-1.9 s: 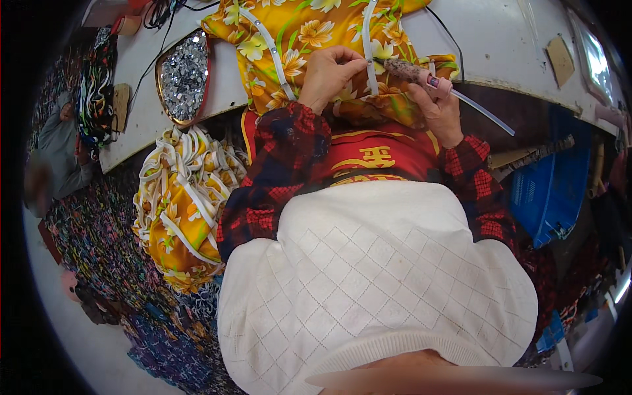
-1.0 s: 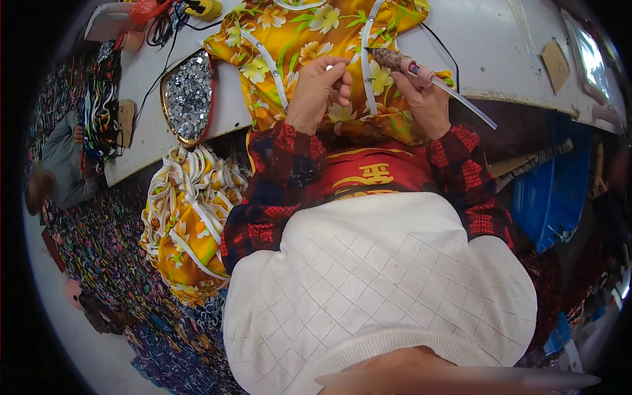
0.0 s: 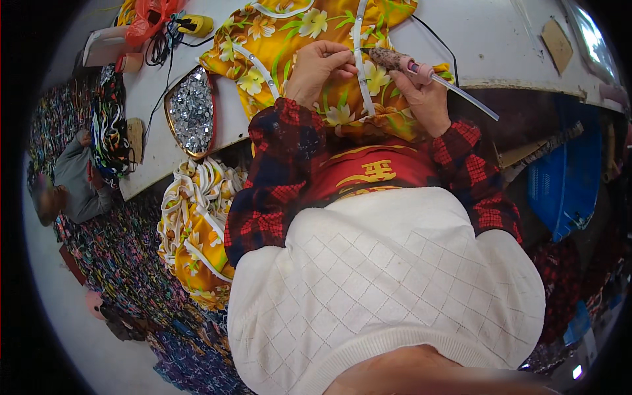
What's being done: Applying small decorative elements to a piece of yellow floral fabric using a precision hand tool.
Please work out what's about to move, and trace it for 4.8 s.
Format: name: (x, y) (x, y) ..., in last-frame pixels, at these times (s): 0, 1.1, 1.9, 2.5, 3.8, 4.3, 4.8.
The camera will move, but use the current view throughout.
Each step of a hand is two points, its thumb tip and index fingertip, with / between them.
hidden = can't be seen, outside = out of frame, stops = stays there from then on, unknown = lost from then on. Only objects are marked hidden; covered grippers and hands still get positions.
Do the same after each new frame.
pink hot glue gun: (403, 64) (409, 60) (413, 60) (435, 42) (327, 112) (332, 101) (333, 104)
yellow floral garment with white trim: (318, 57) (318, 60) (322, 65) (277, 86) (203, 247) stops
left hand: (347, 51)/(349, 51) (357, 78)/(350, 79) (227, 40)/(225, 40) (87, 187)/(93, 182) (323, 173)/(324, 155) (320, 165)/(326, 150) (323, 162)/(334, 147)
right hand: (393, 75)/(408, 80) (401, 72)/(407, 69) (409, 71)/(413, 70) (439, 55)/(432, 65) (330, 154)/(328, 148) (339, 147)/(332, 141) (342, 145)/(335, 138)

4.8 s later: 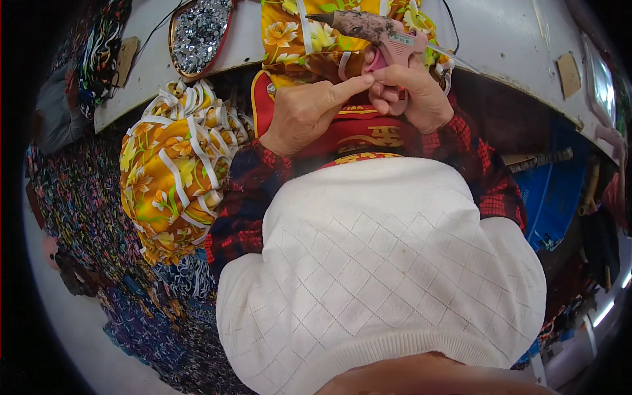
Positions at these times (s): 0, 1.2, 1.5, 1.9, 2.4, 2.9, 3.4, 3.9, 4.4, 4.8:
pink hot glue gun: (381, 32) (410, 27) (443, 52) (433, 23) outside outside outside outside outside (357, 30)
yellow floral garment with white trim: (334, 38) (345, 19) (346, 16) (346, 6) stops
left hand: (342, 94)/(363, 79) (324, 54)/(328, 46) (318, 95)/(316, 99) (310, 40)/(313, 49) (267, 17)/(271, 10) outside outside outside outside (278, 27)/(286, 23)
right hand: (379, 72)/(370, 67) (396, 53)/(398, 52) (429, 67)/(431, 60) (421, 34)/(423, 26) (357, 12)/(358, 12) outside outside outside outside/(349, 1) (355, 41)/(356, 35)

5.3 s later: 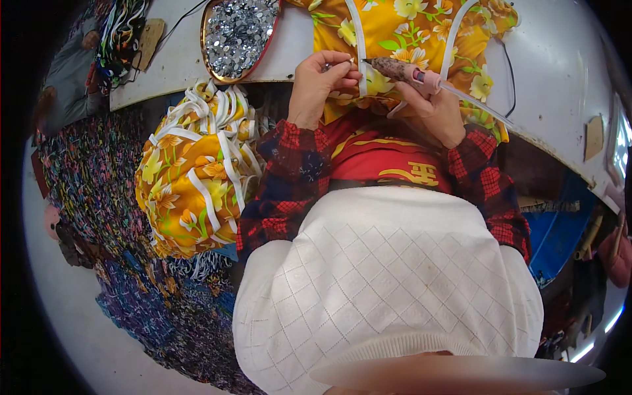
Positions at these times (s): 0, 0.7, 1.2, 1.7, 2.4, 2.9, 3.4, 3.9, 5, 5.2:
pink hot glue gun: (407, 74) (414, 76) (416, 65) (399, 39) (398, 40) (415, 54) (486, 59) (486, 47) (492, 50) (507, 75)
handful of silver rhinestones: hidden hidden hidden (305, 37) hidden hidden hidden hidden hidden outside
left hand: (347, 62)/(347, 59) (358, 63)/(357, 62) (336, 45)/(340, 42) (299, 18)/(306, 17) (341, 27)/(345, 25) (350, 25)/(349, 25) (297, 11)/(306, 7) (429, 12)/(432, 9) (450, 7)/(443, 11) outside
right hand: (403, 85)/(403, 78) (408, 88)/(408, 82) (412, 81)/(412, 76) (393, 53)/(393, 43) (392, 52)/(395, 42) (406, 65)/(408, 59) (475, 68)/(476, 66) (476, 52)/(482, 50) (481, 55)/(485, 64) (494, 76)/(496, 79)

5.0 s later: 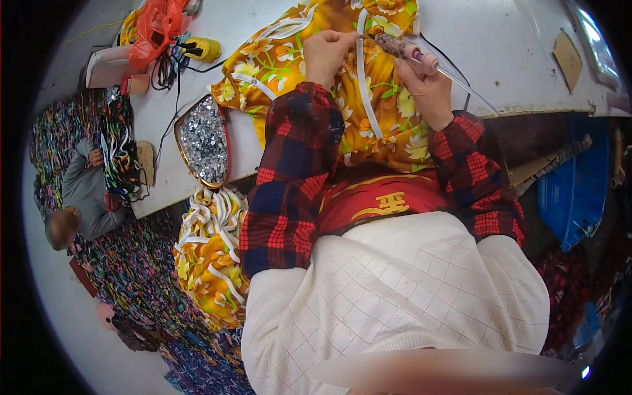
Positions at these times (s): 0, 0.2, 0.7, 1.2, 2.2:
pink hot glue gun: (407, 51) (429, 69) (415, 115) (412, 112) (409, 86)
left hand: (351, 34)/(348, 41) (281, 43)/(290, 40) (343, 110)/(350, 102) (363, 107)/(361, 107) (332, 84)/(338, 86)
right hand: (398, 65)/(408, 70) (417, 80)/(422, 80) (409, 133)/(414, 126) (407, 131)/(407, 121) (403, 101)/(405, 94)

